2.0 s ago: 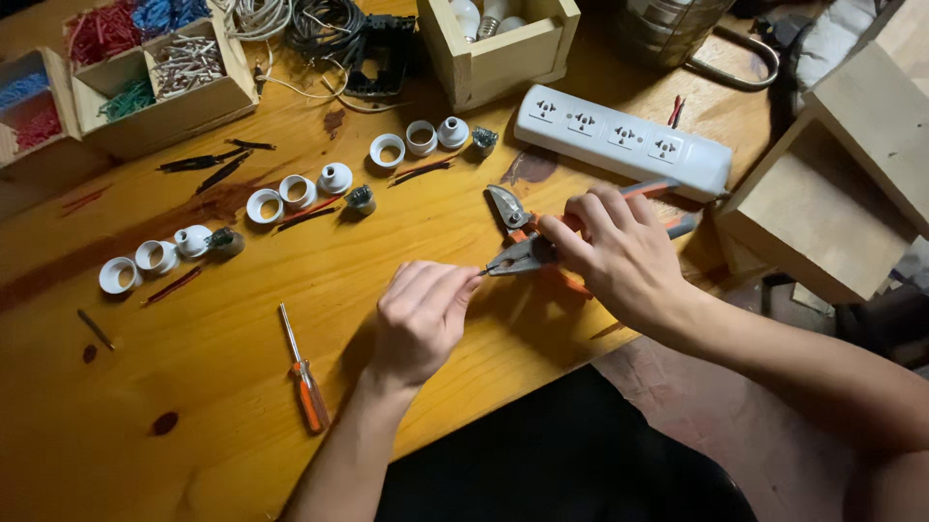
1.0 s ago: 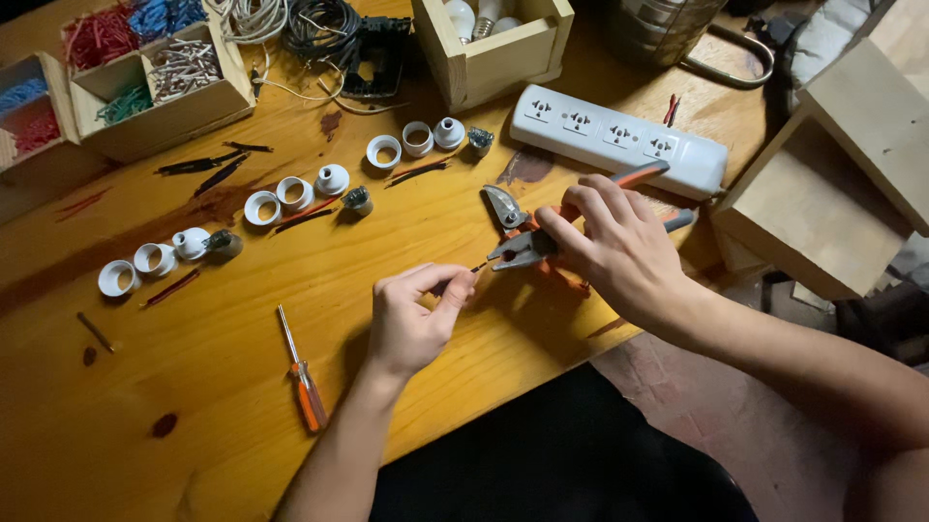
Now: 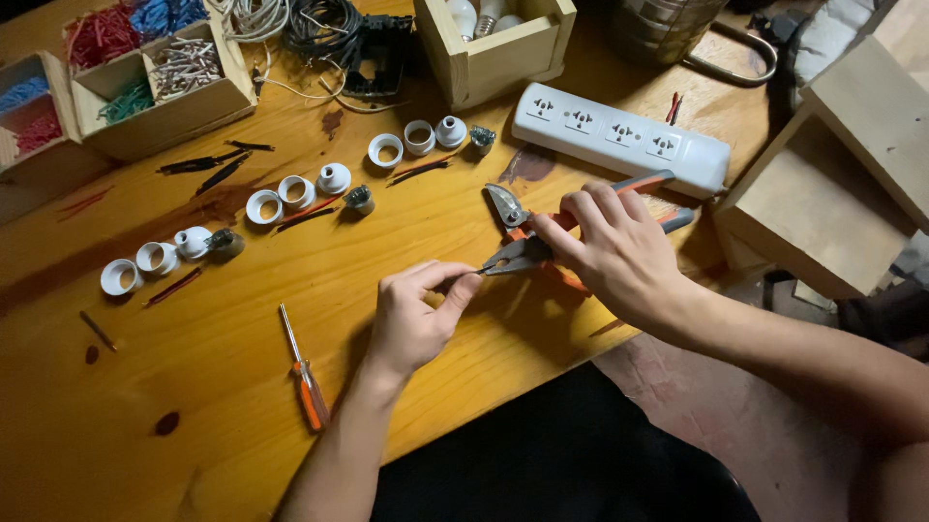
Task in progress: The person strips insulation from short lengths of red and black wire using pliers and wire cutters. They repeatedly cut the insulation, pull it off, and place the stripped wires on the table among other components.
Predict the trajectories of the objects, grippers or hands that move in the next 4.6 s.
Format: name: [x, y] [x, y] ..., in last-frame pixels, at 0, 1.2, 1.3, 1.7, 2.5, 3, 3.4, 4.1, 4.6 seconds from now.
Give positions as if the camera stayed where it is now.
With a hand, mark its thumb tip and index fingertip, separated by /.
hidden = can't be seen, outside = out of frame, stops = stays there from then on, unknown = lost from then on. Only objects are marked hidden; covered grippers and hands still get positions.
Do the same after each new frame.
right hand: [557, 228]/[547, 218] [551, 247]/[545, 218] [551, 242]/[544, 219] [552, 235]/[548, 220] [555, 245]/[551, 222] stops

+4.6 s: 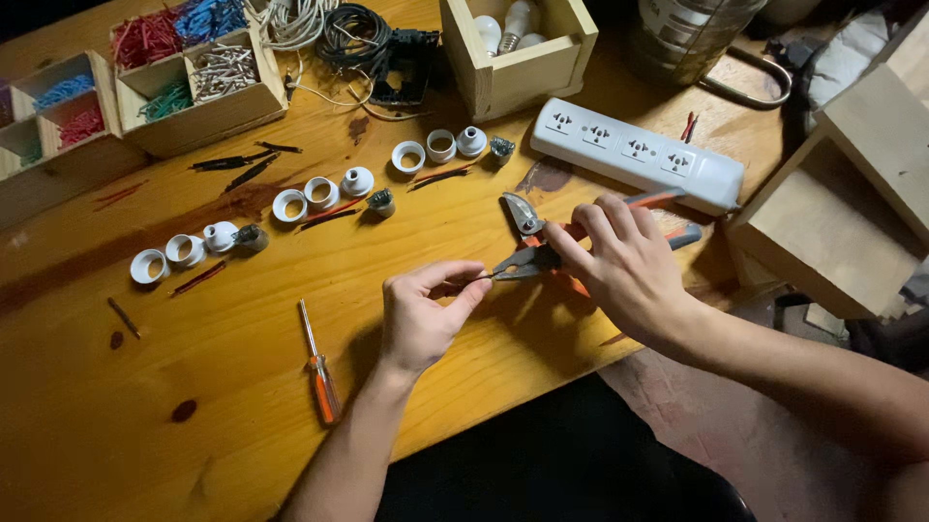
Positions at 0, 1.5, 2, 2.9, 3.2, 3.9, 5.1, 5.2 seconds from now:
orange and grey combination pliers: [578, 248] [577, 252] [585, 254] [615, 211] [608, 217] stops
short black wire: [467, 281] [472, 287] [477, 282] [471, 278] [474, 277] [487, 295] [468, 273] [460, 272]
left hand: [485, 284]/[483, 269] [483, 284]/[490, 289] [489, 279]/[493, 278] [481, 274]/[481, 271] [486, 273]/[486, 270] [500, 290]/[505, 298] [474, 263]/[475, 262] [464, 258]/[468, 258]
right hand: [564, 254]/[559, 227] [568, 262]/[558, 233] [582, 266]/[569, 237] [602, 230]/[616, 188] [590, 239]/[606, 189] [517, 289]/[512, 285] [518, 254]/[518, 255] [508, 266]/[509, 266]

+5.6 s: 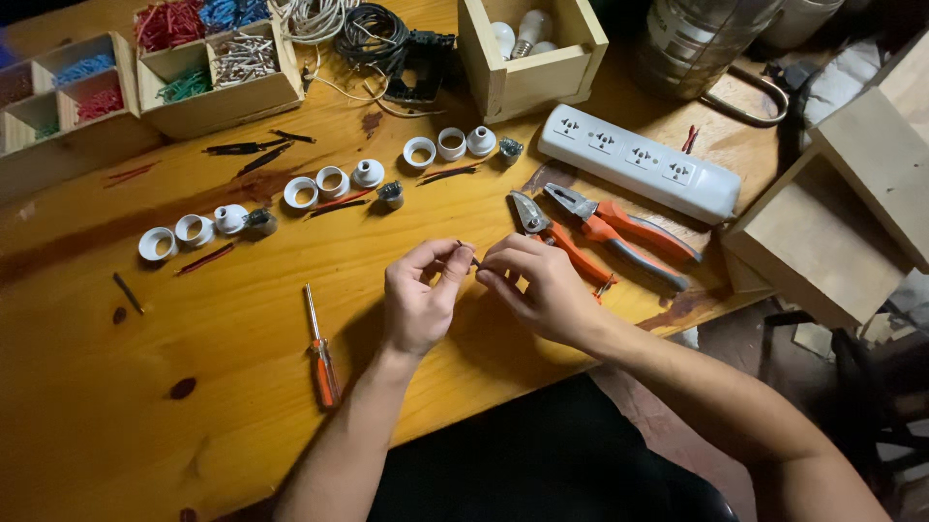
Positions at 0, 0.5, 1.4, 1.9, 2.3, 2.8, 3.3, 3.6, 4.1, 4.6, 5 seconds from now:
short black wire: [472, 258] [468, 258] [465, 258] [461, 266] [365, 295] [230, 312] [142, 323] [123, 329] stops
left hand: [467, 251]/[472, 251] [457, 247]/[466, 248] [457, 249]/[465, 249] [457, 260]/[457, 258] [360, 300]/[372, 286] [164, 327]/[164, 323] [131, 346]/[127, 342] [138, 337]/[142, 340] [190, 194]/[196, 202] [183, 206]/[195, 227] [181, 213]/[194, 231]
right hand: [483, 274]/[484, 272] [480, 272]/[478, 274] [481, 271]/[472, 275] [473, 283]/[471, 278] [396, 294]/[399, 283] [236, 289]/[224, 281] [156, 313]/[167, 306] [217, 286]/[215, 281] [280, 191]/[276, 188] [173, 74]/[161, 74] [159, 22]/[161, 41]

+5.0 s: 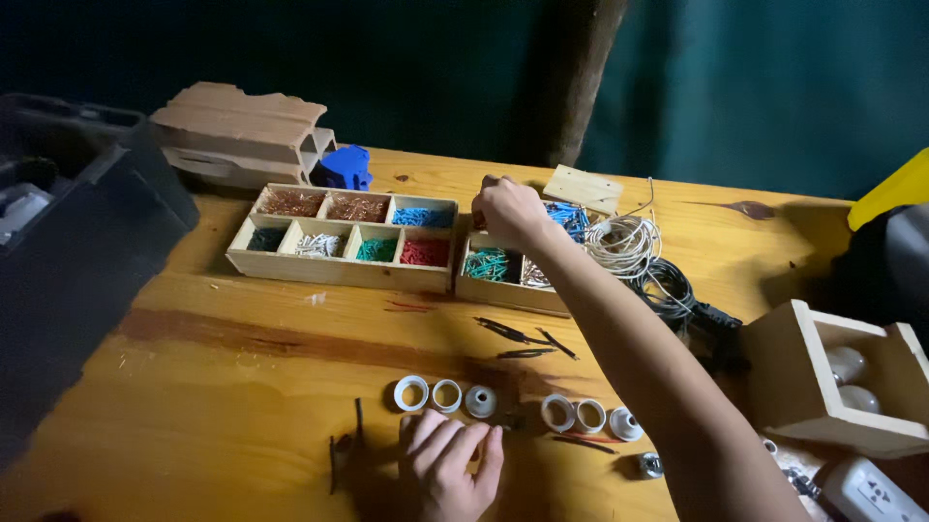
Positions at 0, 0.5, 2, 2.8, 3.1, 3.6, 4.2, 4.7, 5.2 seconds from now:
short red wire: hidden [500, 216] outside outside outside outside outside outside outside
left hand: [496, 426]/[489, 439] [503, 429]/[494, 447] outside outside outside outside outside outside outside
right hand: [494, 209]/[485, 219] [494, 228]/[493, 221] outside outside outside outside outside outside outside

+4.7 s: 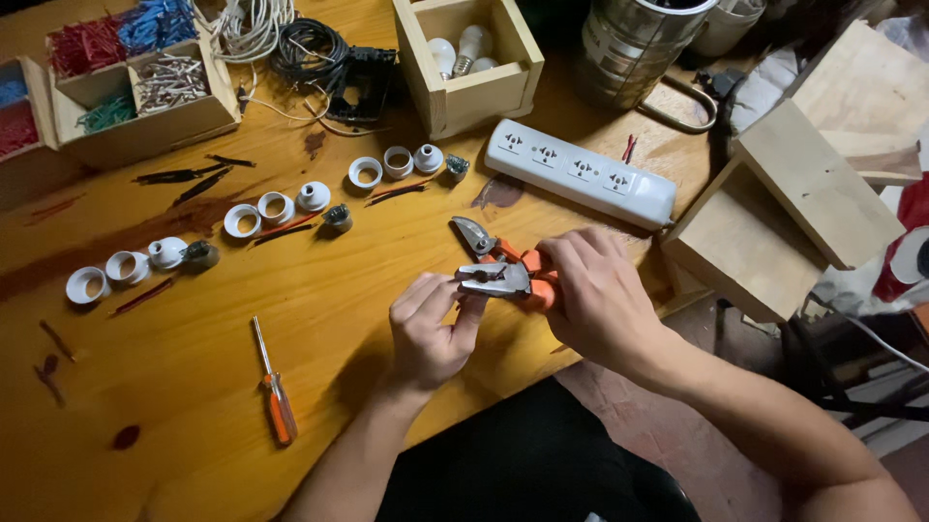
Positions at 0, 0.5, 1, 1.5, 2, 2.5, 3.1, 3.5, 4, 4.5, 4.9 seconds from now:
orange and grey combination pliers: [540, 284] [541, 269] [554, 276] [519, 278] [527, 278] [531, 273] [548, 233] [526, 224] [509, 232] [533, 246] [544, 242]
short red wire: [483, 283] [493, 261] [501, 272] [469, 281] hidden hidden [466, 265] [463, 273] [473, 280] stops
left hand: [487, 285]/[478, 299] [494, 272]/[500, 276] [507, 278]/[516, 296] [484, 277]/[489, 280] [498, 277]/[499, 284] [475, 263]/[491, 280] [465, 265]/[477, 295] [515, 295]/[466, 301] [498, 297]/[474, 310] [507, 284]/[491, 296] [500, 282]/[486, 308]
right hand: [526, 287]/[541, 250] [550, 291]/[550, 270] [552, 293]/[564, 279] [555, 318]/[540, 269] [558, 317]/[558, 288] [562, 308]/[561, 285] [545, 271]/[546, 275] [500, 251]/[511, 265] [486, 262]/[485, 260] [490, 243]/[493, 199] [518, 238]/[535, 225]

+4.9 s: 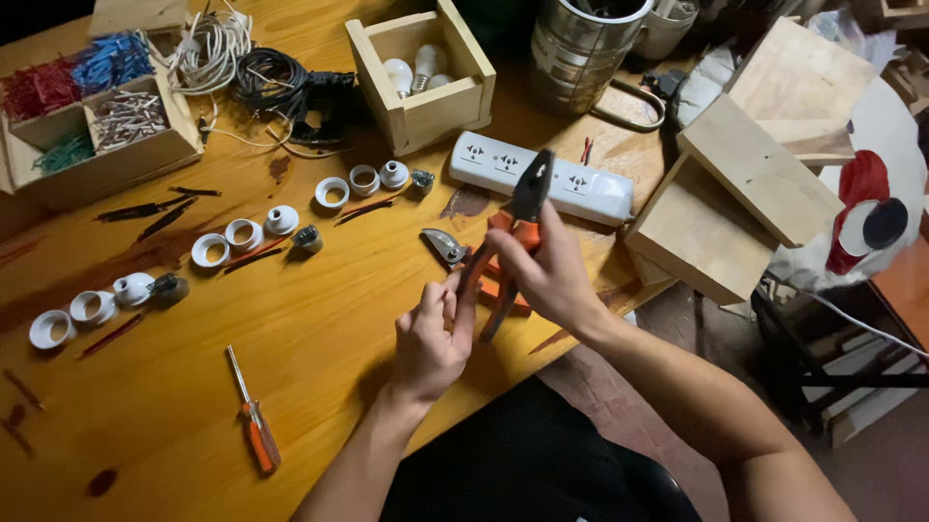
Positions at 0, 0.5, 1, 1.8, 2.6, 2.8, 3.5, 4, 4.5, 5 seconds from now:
orange and grey combination pliers: [511, 242] [543, 198] [549, 191] [549, 201] [562, 197] [558, 190] [485, 250] [466, 268] [459, 261] [511, 235]
left hand: [472, 284]/[461, 310] [469, 286]/[451, 299] [470, 290]/[460, 282] [458, 285]/[450, 290] [459, 282]/[441, 300] [458, 280]/[433, 308] [445, 286]/[430, 307] [456, 294]/[432, 301] [443, 287]/[426, 297] [437, 270]/[444, 288]
right hand: [485, 240]/[501, 226] [530, 186]/[524, 172] [556, 162]/[551, 178] [556, 176]/[545, 178] [581, 165]/[565, 173] [577, 160]/[558, 163] [503, 205]/[484, 234] [480, 230]/[472, 247] [460, 212]/[444, 234] [479, 253]/[476, 249]

